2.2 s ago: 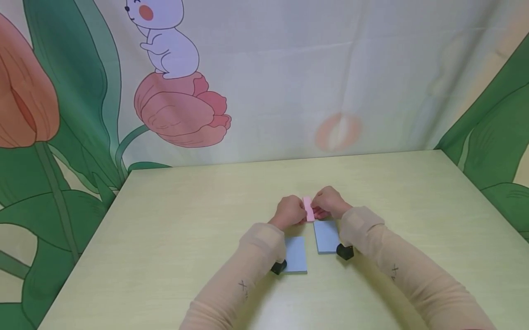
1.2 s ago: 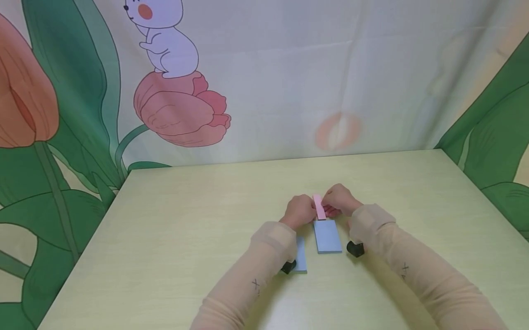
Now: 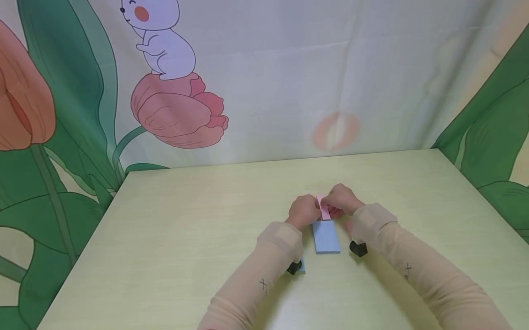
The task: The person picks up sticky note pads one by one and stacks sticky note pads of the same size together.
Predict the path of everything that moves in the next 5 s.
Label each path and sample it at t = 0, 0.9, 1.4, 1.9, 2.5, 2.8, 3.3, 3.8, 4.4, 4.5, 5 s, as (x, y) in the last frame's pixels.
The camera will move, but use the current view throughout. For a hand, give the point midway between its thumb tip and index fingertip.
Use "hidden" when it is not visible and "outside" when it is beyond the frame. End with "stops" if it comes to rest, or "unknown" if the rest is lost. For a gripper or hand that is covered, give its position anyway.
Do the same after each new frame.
narrow pink sticky note pad: (323, 207) (322, 207) (324, 205) (331, 203) (342, 207) (347, 212) (352, 221) (354, 227) (356, 231) stops
left hand: (306, 209) (298, 212) (298, 213) (302, 211) (308, 210) (309, 210) (312, 209) (314, 209) (317, 211) (318, 211) (324, 214)
right hand: (313, 201) (310, 203) (311, 200) (318, 197) (329, 204) (332, 207) (334, 213) (335, 218) (337, 221) stops

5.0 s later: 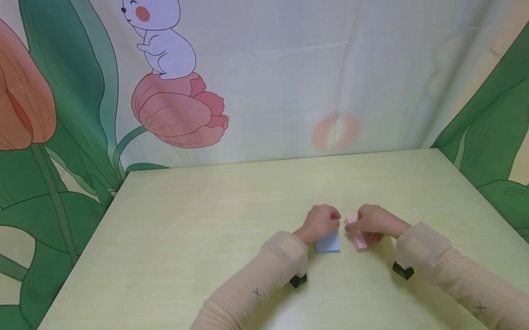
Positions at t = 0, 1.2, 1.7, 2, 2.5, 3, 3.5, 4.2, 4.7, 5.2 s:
left hand: (324, 214) (332, 224) (335, 234) (336, 237) (336, 239) (338, 241) (337, 233) (337, 245) (340, 243) (341, 242)
right hand: (337, 221) (341, 220) (343, 223) (343, 224) (344, 226) (344, 226) (344, 213) (333, 206) stops

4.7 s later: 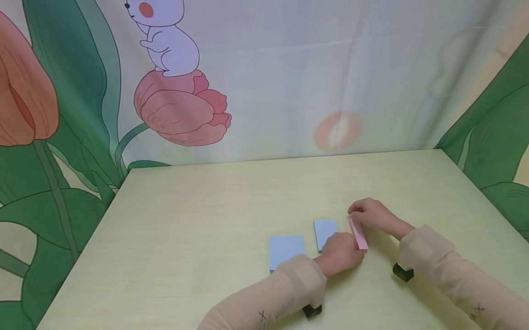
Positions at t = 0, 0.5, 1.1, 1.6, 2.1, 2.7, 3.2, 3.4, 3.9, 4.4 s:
left hand: (342, 243) (343, 242) (343, 243) (343, 244) (343, 243) (343, 243) (343, 243) (342, 244) (336, 256) (332, 254)

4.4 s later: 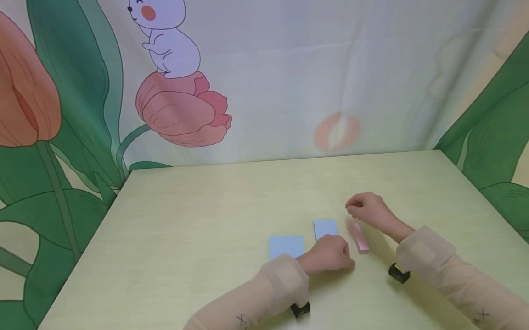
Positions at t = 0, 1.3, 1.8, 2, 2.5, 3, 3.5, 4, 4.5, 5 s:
left hand: (332, 254) (302, 217) (299, 218) (300, 218) (300, 219) (297, 216) (298, 228) (300, 228) (299, 228) (300, 223)
right hand: (333, 204) (317, 210) (319, 208) (319, 208) (318, 210) (321, 216) (323, 221) (322, 218) (321, 216) (320, 210)

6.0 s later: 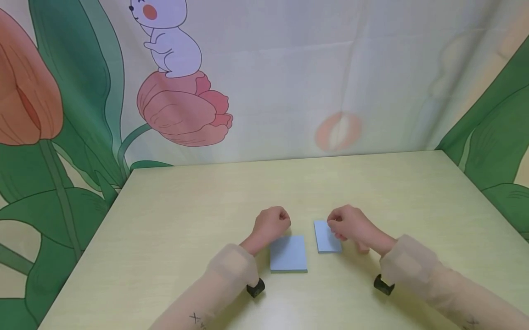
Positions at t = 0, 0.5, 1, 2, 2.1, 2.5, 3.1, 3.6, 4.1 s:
left hand: (279, 216) (261, 229) (257, 241) (261, 247) (261, 247) (261, 241) stops
right hand: (316, 218) (323, 213) (313, 231) (298, 252) (298, 253) (296, 240) stops

